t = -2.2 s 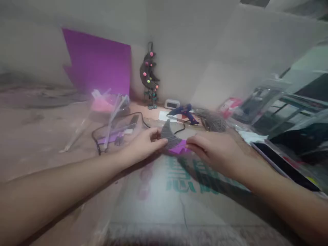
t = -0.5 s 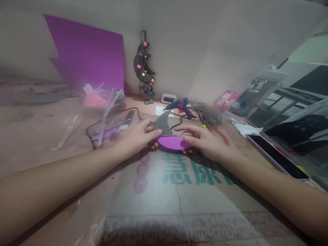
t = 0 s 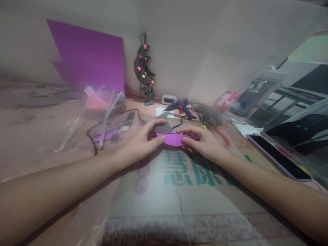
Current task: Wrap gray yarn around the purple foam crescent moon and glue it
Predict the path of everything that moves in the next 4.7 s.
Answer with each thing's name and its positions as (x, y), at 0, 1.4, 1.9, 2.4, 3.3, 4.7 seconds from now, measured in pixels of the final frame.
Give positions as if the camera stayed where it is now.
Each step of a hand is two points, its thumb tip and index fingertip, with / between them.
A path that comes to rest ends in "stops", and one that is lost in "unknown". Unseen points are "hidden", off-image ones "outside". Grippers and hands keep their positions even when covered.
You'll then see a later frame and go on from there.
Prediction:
purple foam crescent moon partly wrapped in yarn: (168, 135) (170, 143) (171, 146) stops
gray yarn strand: (177, 134) (177, 140) (176, 143) (178, 142) (178, 143) (177, 144)
left hand: (166, 136)/(166, 122) (163, 138)/(168, 129) unknown
right hand: (180, 139)/(176, 133) (180, 138)/(180, 141) (180, 139)/(179, 143) (183, 136)/(177, 138) (178, 144)/(183, 150) (178, 145)/(180, 150)

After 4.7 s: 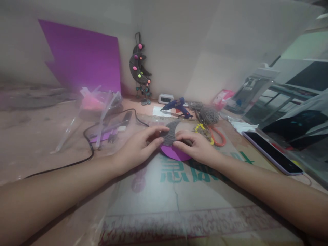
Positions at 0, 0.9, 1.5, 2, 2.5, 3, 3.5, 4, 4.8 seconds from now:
purple foam crescent moon partly wrapped in yarn: (170, 145) (167, 142) (167, 141) (163, 135) (164, 134) (166, 132) (167, 133) (168, 130) (168, 139)
gray yarn strand: (173, 143) (174, 139) (173, 137) (174, 137) (176, 133) (175, 136) (175, 141) (176, 139) (171, 152)
left hand: (163, 139)/(168, 131) (159, 133)/(164, 125) (158, 132)/(162, 123) (154, 125)/(157, 117) (155, 125)/(161, 123) (156, 132)/(158, 130) (162, 133)/(163, 129) (162, 131)/(160, 137) (160, 132)/(160, 130)
right hand: (174, 143)/(176, 148) (176, 137)/(177, 142) (179, 132)/(177, 135) (175, 140)/(176, 143) (177, 135)/(179, 141) (179, 132)/(174, 128) (176, 137)/(178, 139) (178, 134)/(177, 138) (174, 143)/(178, 151)

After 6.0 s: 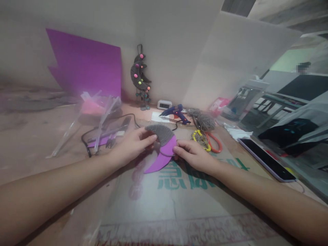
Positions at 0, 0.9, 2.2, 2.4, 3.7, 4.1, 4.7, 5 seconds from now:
purple foam crescent moon partly wrapped in yarn: (165, 144) (172, 147) (167, 143) (166, 138) (168, 141) stops
blue hot glue gun: (175, 111) (175, 111) (175, 111) (175, 111) (175, 111) (175, 111) (176, 112) (192, 104)
gray yarn strand: (168, 154) (178, 157) (188, 145) (181, 145) (196, 136) (187, 159) stops
left hand: (159, 137)/(159, 135) (162, 142)/(160, 134) (157, 133)/(156, 137) (154, 129)/(154, 133) (158, 138)/(159, 137) stops
right hand: (172, 148)/(176, 157) (173, 146)/(178, 158) (191, 126)/(183, 132) (177, 141)/(174, 137) (201, 130)/(200, 130) (185, 122)/(182, 112) (176, 118)/(177, 113) (186, 111)/(185, 111)

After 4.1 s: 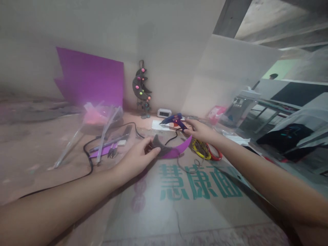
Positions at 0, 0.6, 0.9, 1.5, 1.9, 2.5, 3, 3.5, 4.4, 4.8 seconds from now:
purple foam crescent moon partly wrapped in yarn: (170, 152) (170, 153) (170, 151) (166, 149) stops
blue hot glue gun: (175, 120) (175, 121) (191, 115) (200, 150) (195, 150) stops
left hand: (160, 148)/(160, 148) (160, 148)/(160, 148) (159, 147)/(159, 147) (157, 143)/(157, 143) (154, 141)/(156, 141) (154, 141)/(156, 140) (154, 141)/(156, 140) (154, 141)/(156, 141) (155, 142)/(155, 142) (156, 142)/(158, 140)
right hand: (185, 130)/(182, 121) (176, 127)/(176, 121) (185, 120)/(185, 119) (190, 153)/(191, 152) (189, 154)/(191, 154) (187, 153)/(192, 154) stops

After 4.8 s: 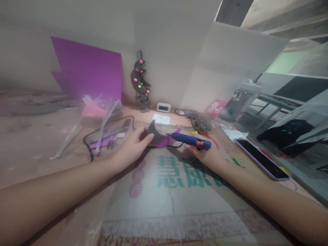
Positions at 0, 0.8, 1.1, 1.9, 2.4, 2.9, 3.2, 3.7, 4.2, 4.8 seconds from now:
blue hot glue gun: (190, 141) (197, 135) (202, 125) (192, 137) (191, 138) (191, 138) (210, 120) (180, 111) (174, 116) (175, 116)
gray yarn strand: (187, 158) (187, 158) (187, 158) (187, 158) (187, 158) (187, 158) (187, 158) (187, 158) (187, 158) (172, 143)
right hand: (185, 145)/(192, 147) (191, 138)/(192, 141) (198, 128)/(196, 136) (188, 142)/(189, 143) (188, 142)/(189, 142) (187, 142)/(189, 140) (205, 122)/(198, 127) (179, 117)/(179, 114) (181, 119)/(180, 117) (172, 145)/(169, 147)

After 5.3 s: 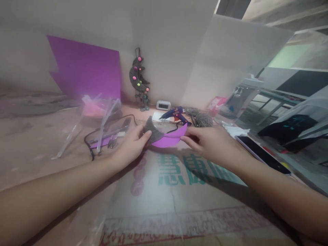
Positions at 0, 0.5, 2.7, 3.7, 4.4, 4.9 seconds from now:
purple foam crescent moon partly wrapped in yarn: (163, 140) (166, 146) (160, 147) (163, 150) (162, 148) (162, 144)
gray yarn strand: (175, 137) (179, 136) (164, 144) (167, 151) (165, 150) (163, 159)
left hand: (152, 132)/(153, 132) (156, 136)/(157, 136) (156, 136)/(155, 138) (161, 139)/(155, 152) (156, 134)/(152, 146) (155, 133)/(150, 145)
right hand: (183, 137)/(188, 143) (191, 132)/(197, 133) (173, 155)/(163, 153) (172, 146)/(172, 151) (171, 150)/(173, 154) (176, 150)/(176, 150)

